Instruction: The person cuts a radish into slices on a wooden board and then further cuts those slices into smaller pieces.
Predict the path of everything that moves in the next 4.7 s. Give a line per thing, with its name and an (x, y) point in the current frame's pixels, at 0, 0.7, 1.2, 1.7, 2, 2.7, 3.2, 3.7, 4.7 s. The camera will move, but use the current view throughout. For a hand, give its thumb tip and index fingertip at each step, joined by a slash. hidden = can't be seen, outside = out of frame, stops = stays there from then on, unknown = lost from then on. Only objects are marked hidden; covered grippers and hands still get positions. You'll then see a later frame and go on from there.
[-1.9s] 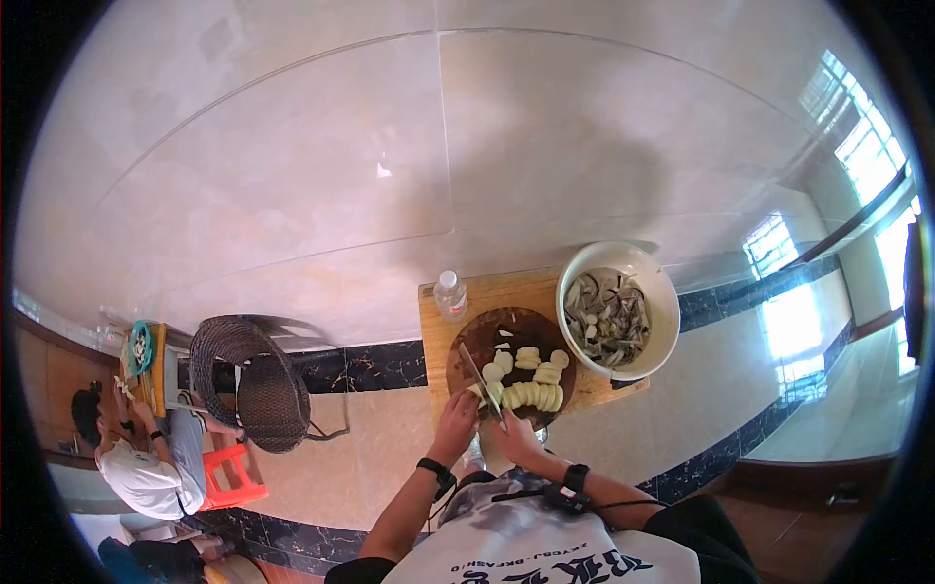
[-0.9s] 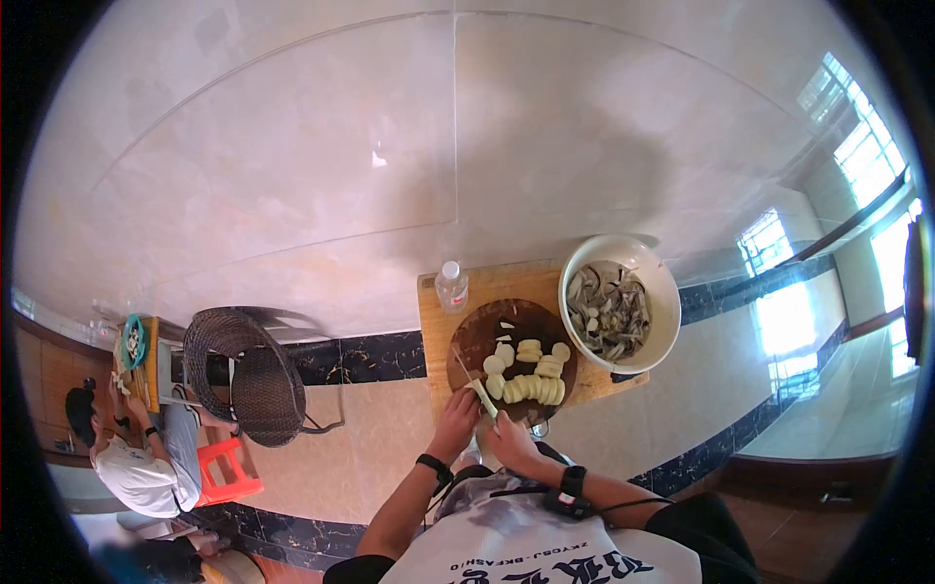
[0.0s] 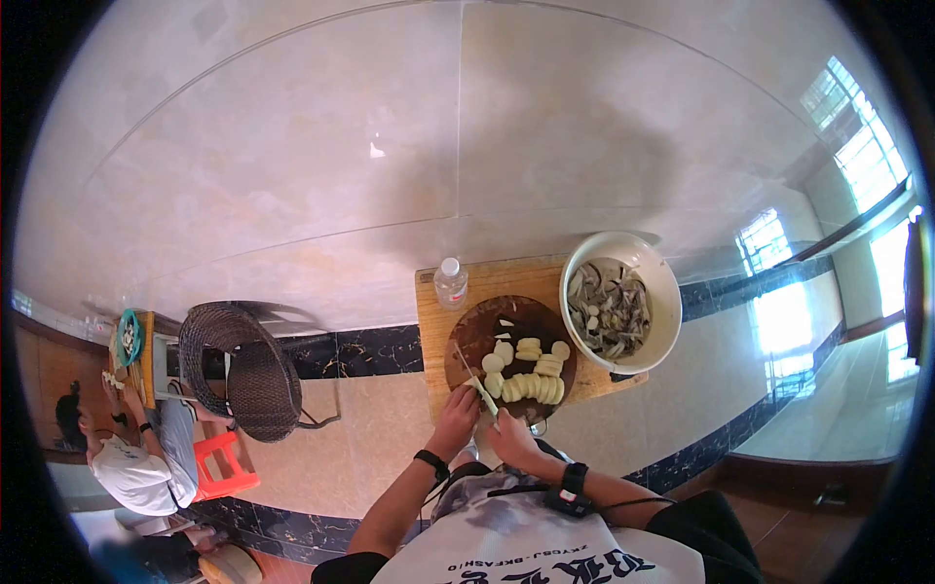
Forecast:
right hand: (491, 428)/(500, 422) (486, 414)/(494, 406) (487, 407)/(495, 402) (493, 413)/(501, 408) (494, 418)/(503, 415) (489, 429)/(498, 424) (485, 429)/(495, 421) (480, 418)/(492, 412) (489, 409)/(499, 405)

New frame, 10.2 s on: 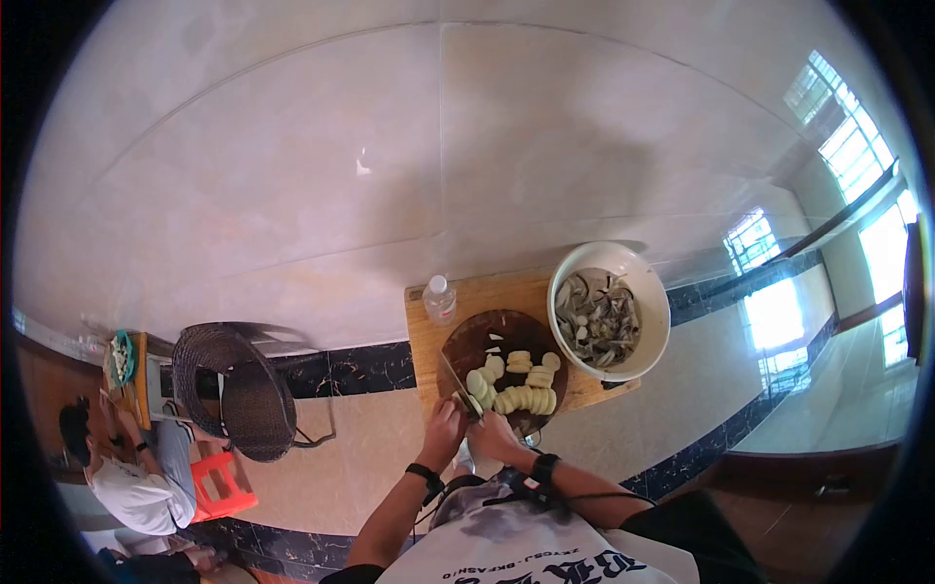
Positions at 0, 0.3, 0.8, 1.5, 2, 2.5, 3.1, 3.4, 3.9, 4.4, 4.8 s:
steel kitchen cleaver: (460, 383) (459, 385) (463, 380) (463, 381) (456, 388) (460, 384) (458, 377) (468, 373) (489, 367) (496, 361) (484, 379)
left hand: (465, 418)/(463, 413) (467, 420)/(462, 415) (466, 417)/(459, 398) (470, 419)/(461, 401) (472, 418)/(462, 405) (469, 422)/(465, 408) (472, 420)/(463, 399) (476, 417)/(469, 394) (479, 416)/(477, 394) (475, 412)/(471, 390) (475, 420)/(464, 399)
right hand: (472, 425)/(482, 424) (473, 423)/(481, 422) (473, 420)/(481, 427) (479, 421)/(487, 424) (474, 431)/(484, 423) (472, 418)/(481, 414) (473, 415)/(483, 413) (482, 412)/(492, 401) (499, 407)/(503, 384) (504, 403)/(504, 385) (497, 420)/(500, 398)

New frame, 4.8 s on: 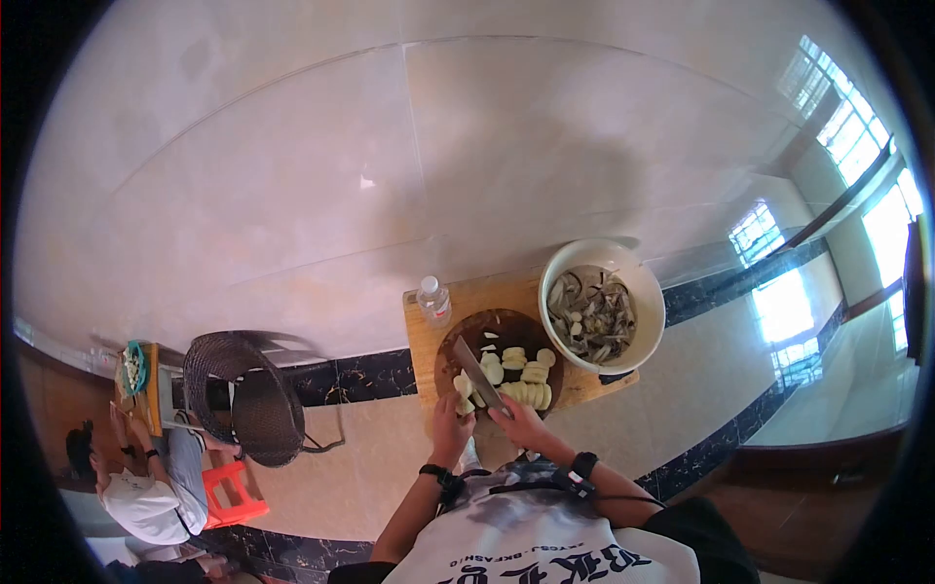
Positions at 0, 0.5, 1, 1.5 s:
steel kitchen cleaver: (476, 374) (456, 396) stops
right hand: (490, 413)/(494, 393) (476, 434)/(475, 410) stops

